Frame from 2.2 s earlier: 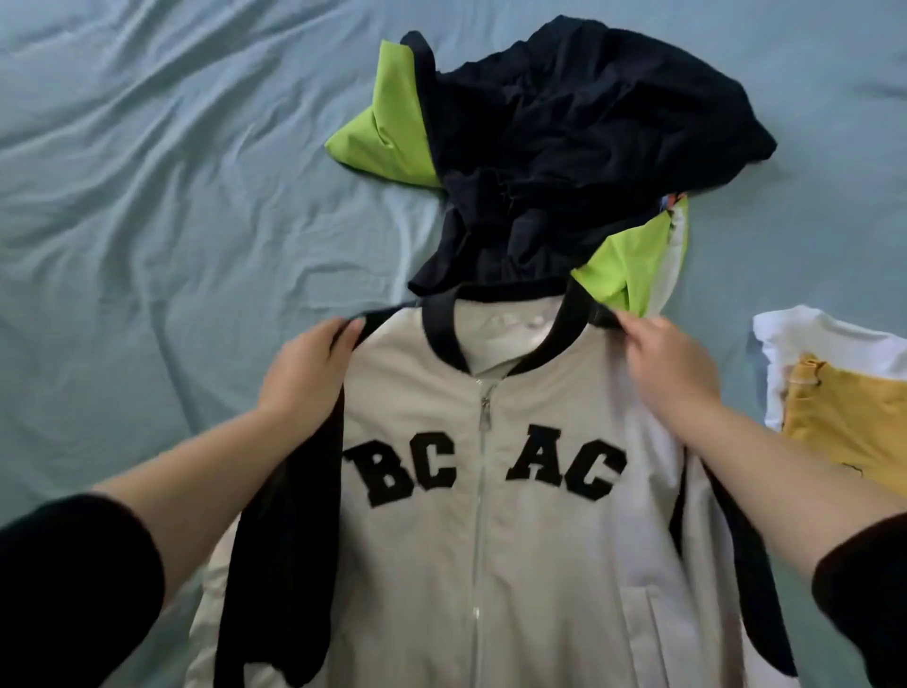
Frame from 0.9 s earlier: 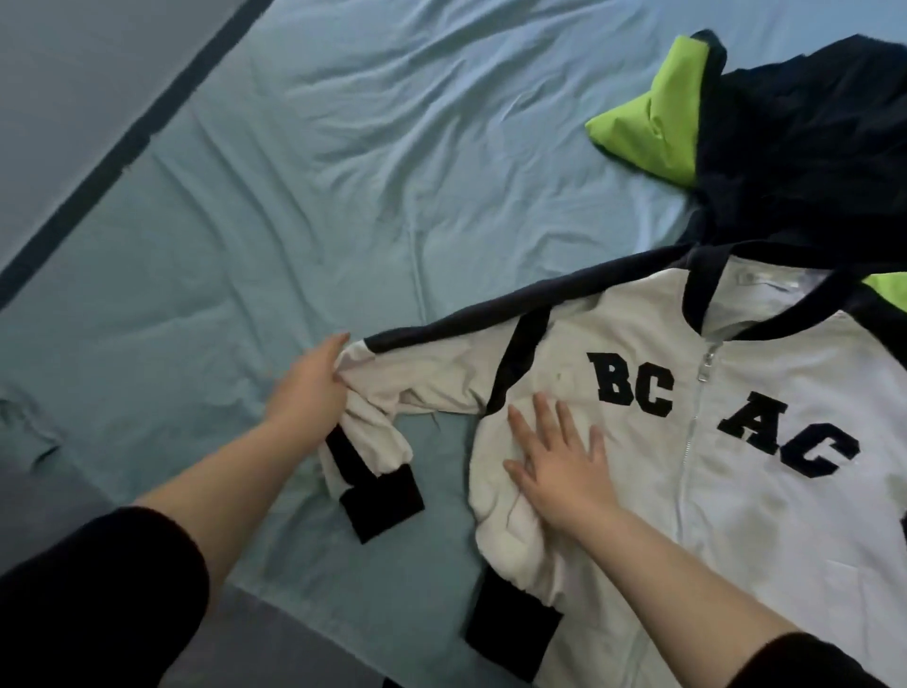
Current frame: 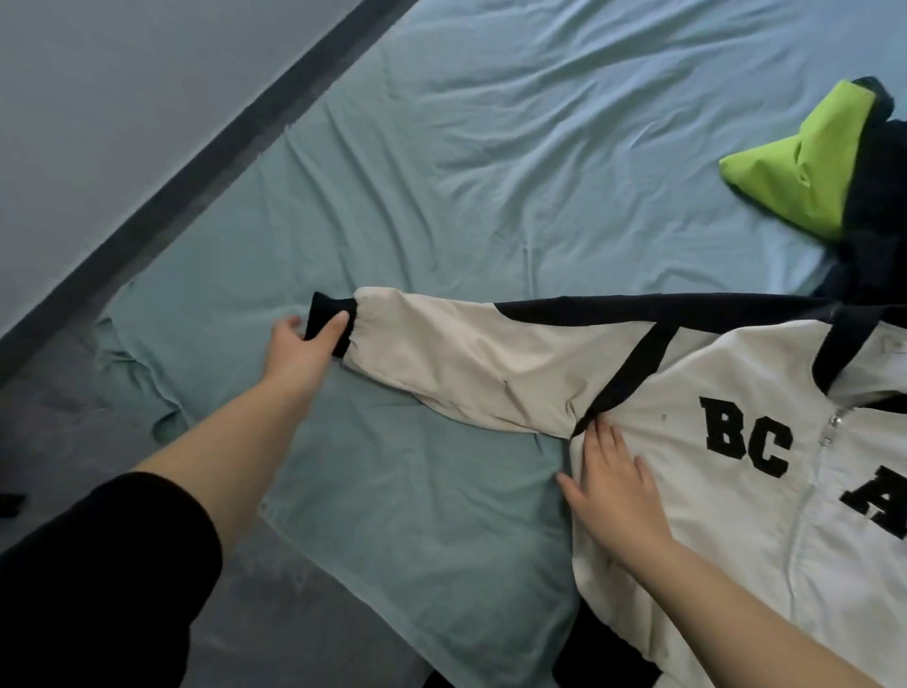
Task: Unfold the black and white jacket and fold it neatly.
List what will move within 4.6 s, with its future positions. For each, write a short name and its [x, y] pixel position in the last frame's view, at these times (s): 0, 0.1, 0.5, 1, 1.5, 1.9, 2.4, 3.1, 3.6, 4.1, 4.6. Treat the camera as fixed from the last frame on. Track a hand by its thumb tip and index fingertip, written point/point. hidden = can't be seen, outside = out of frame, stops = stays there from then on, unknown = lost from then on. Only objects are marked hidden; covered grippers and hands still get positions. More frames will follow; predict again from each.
black and white jacket: [751, 489] [751, 481] [706, 435] [676, 402] [803, 527] [854, 595] [820, 583] [823, 547] [803, 536] [799, 596] [792, 576]
left hand: [347, 312]/[308, 319] [359, 310]/[328, 325] [291, 215]/[289, 227] [440, 346]/[402, 288] [621, 516]/[623, 448] [645, 608]/[577, 526] [725, 499]/[689, 428] [658, 547]/[607, 482] [599, 612]/[593, 611] [599, 642]/[551, 555] outside/[752, 628]
right hand: [558, 464]/[594, 412] [558, 463]/[594, 413] [565, 389]/[580, 360] [501, 357]/[538, 310] [633, 537]/[641, 496] outside [768, 602]/[807, 548] outside outside outside outside

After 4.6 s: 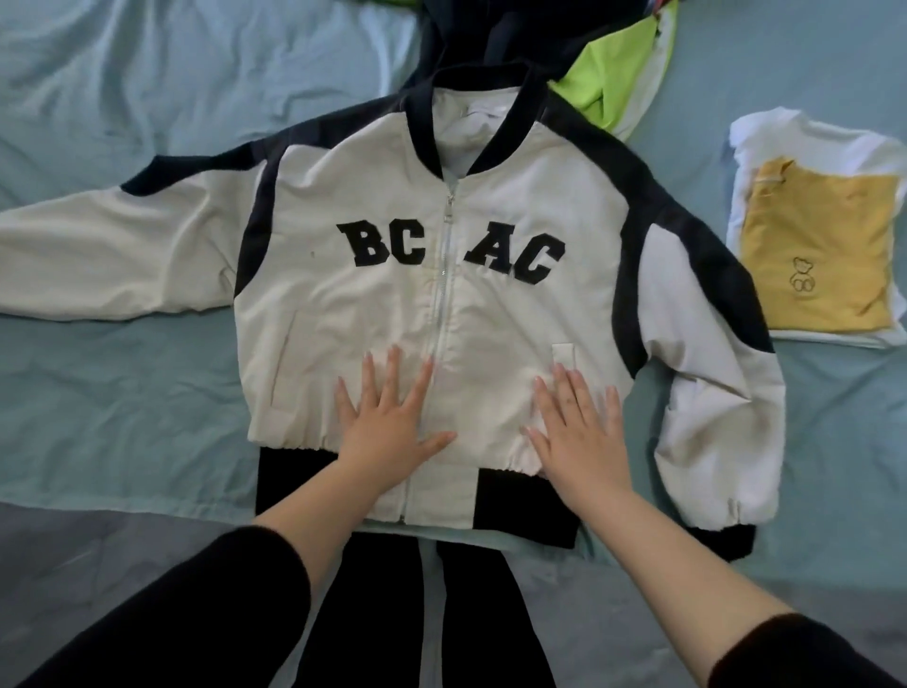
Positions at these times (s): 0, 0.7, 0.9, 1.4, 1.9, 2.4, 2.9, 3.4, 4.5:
black and white jacket: [442, 305] [467, 300] [499, 294] [560, 266] [659, 257] [631, 292] [633, 271] [512, 274] [447, 313]
left hand: [456, 428]/[426, 356] [632, 424]/[669, 356] [660, 388]/[706, 316] [737, 351]/[757, 283] [794, 313]/[813, 259] [773, 358]/[790, 311] [817, 269]/[787, 276] [648, 283]/[639, 278] [300, 223]/[297, 219]
right hand: [529, 422]/[540, 373] [721, 484]/[742, 499] [825, 442]/[836, 453] outside outside outside outside [696, 346]/[671, 364] [565, 304]/[552, 307]

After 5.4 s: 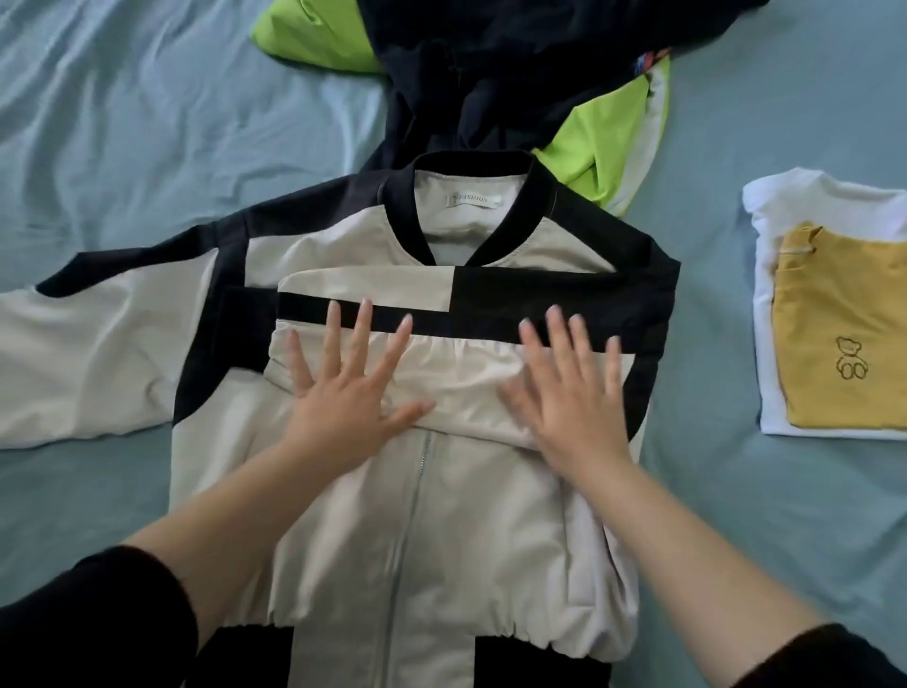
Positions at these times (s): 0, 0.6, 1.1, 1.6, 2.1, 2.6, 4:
black and white jacket: [432, 418] [419, 440] [384, 391] [271, 384] [267, 391] [235, 435] [426, 430]
left hand: [428, 394]/[397, 317] [321, 418]/[328, 363] [30, 414]/[57, 430] outside outside [147, 312]/[133, 310] [351, 373]/[345, 313]
right hand: [514, 381]/[539, 328] [492, 424]/[481, 367] [149, 431]/[220, 335] [156, 461]/[213, 336] [161, 460]/[222, 336] [194, 466]/[251, 382] [504, 385]/[524, 336]

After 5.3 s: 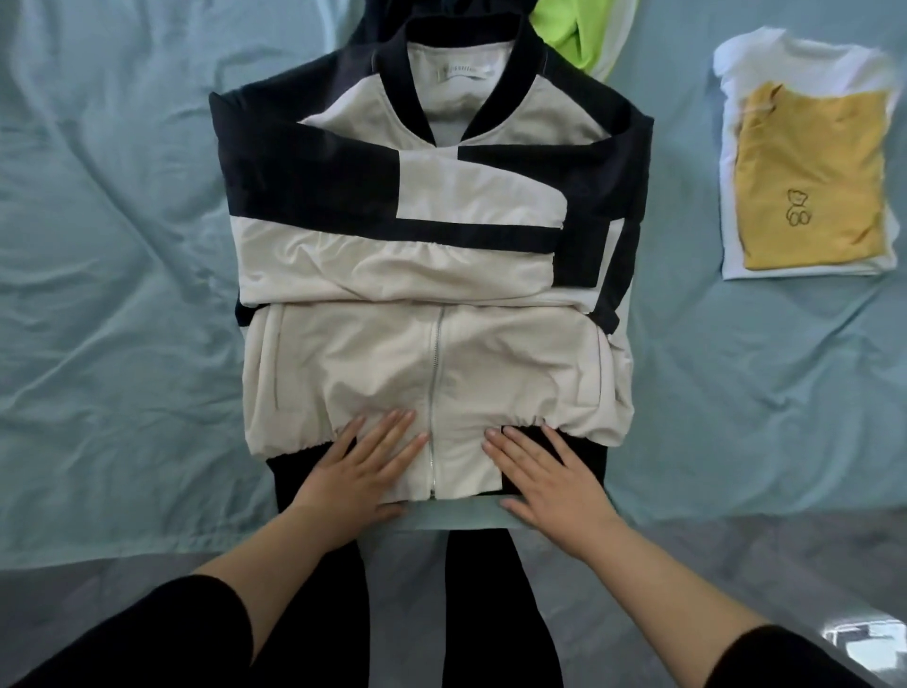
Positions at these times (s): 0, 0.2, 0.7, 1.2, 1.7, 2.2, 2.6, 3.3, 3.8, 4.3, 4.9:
black and white jacket: [437, 284] [435, 277] [439, 298] [452, 267] [444, 281] [458, 253] [451, 255] [449, 254] [445, 251] [435, 248] [387, 198]
left hand: [406, 519]/[416, 428] [386, 482]/[415, 424] [369, 421]/[367, 436] [373, 235]/[396, 254] [286, 301]/[267, 303] [275, 120]/[265, 126] [339, 128]/[305, 77] [455, 202]/[448, 149] [440, 259]/[432, 195] [521, 205]/[503, 158] [298, 112]/[349, 132]
right hand: [504, 508]/[495, 443] [529, 477]/[496, 425] [524, 438]/[528, 449] [551, 263]/[561, 268] [596, 343]/[602, 347] [669, 179]/[660, 211] [601, 197]/[625, 152] [467, 209]/[479, 166] [531, 278]/[524, 299] [610, 246]/[573, 247] [359, 234]/[391, 140]

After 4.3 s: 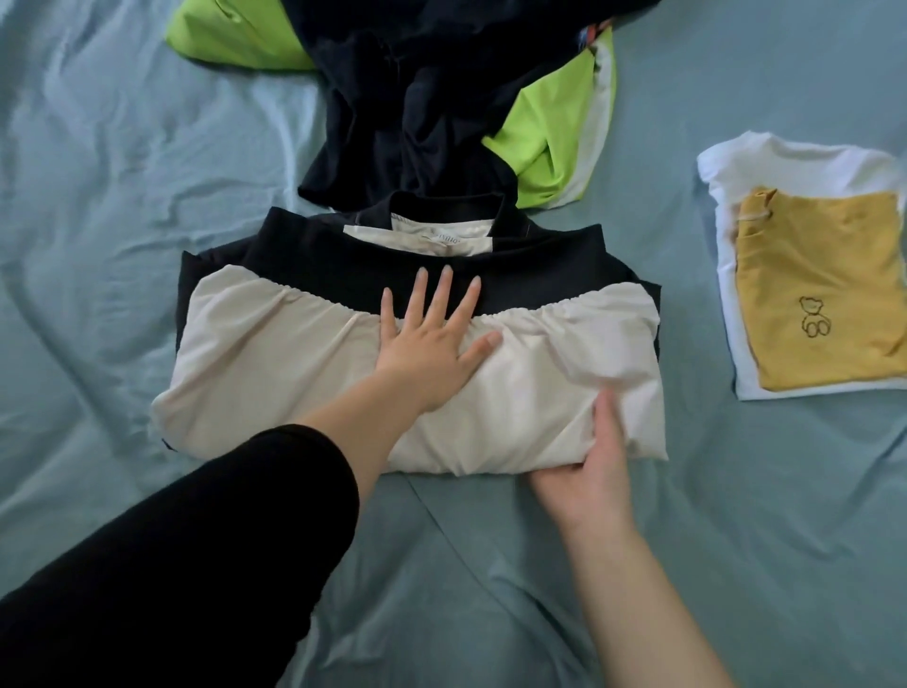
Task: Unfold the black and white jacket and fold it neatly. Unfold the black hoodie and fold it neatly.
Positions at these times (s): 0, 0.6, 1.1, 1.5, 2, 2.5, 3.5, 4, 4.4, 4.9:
black and white jacket: [418, 348] [345, 310] [334, 332] [329, 327] [326, 343] [329, 341] [91, 274] [34, 280] stops
black hoodie: [432, 64] [432, 64] [432, 64] [432, 64] [432, 64] [432, 64] [432, 64] [432, 64] [432, 64] [439, 43]
left hand: [495, 332]/[475, 278] [230, 265]/[287, 283] [221, 333]/[149, 247] [288, 325]/[260, 267] [265, 361]/[210, 301] [189, 367]/[186, 360] outside [229, 375]/[176, 305] [422, 279]/[289, 274] [421, 283]/[290, 276]
right hand: [600, 382]/[559, 374] [283, 419]/[314, 316] [227, 438]/[226, 395] [324, 308]/[353, 259] [319, 434]/[351, 363] [314, 398]/[349, 388] [7, 376]/[38, 302] [355, 354]/[372, 319] [460, 256]/[476, 161] [440, 207]/[449, 239]

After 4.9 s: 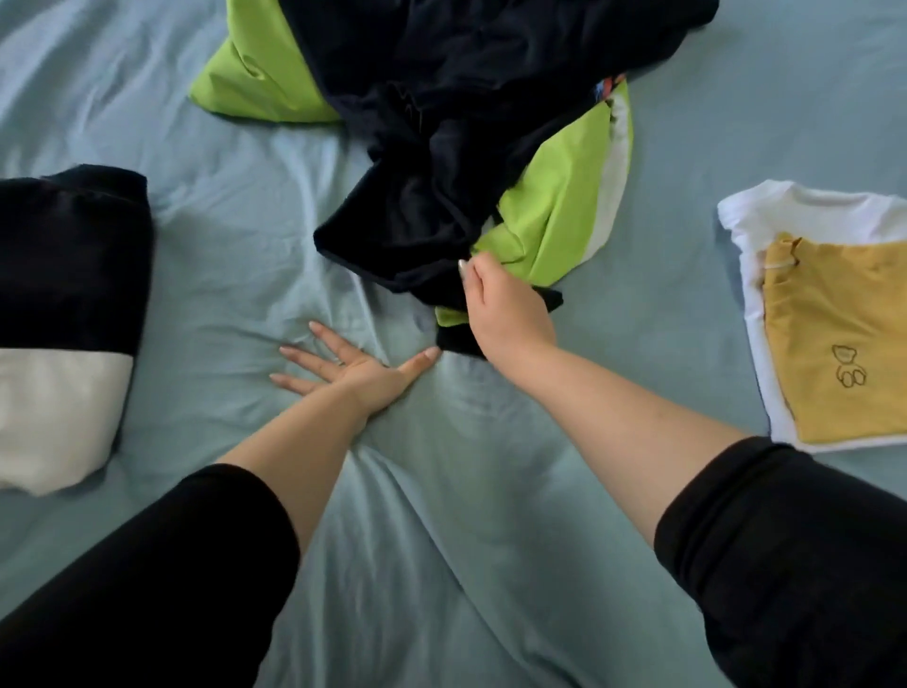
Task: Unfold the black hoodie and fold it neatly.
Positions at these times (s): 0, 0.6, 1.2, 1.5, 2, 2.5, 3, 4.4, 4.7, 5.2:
black hoodie: [461, 99] [480, 106] [490, 335] [515, 513] outside [413, 558] [425, 503] [427, 549] [419, 540] [417, 546]
left hand: [443, 335]/[307, 325] [374, 464]/[420, 449] [446, 485]/[442, 441] outside unknown
right hand: [464, 260]/[473, 291] [505, 490]/[452, 512] outside unknown

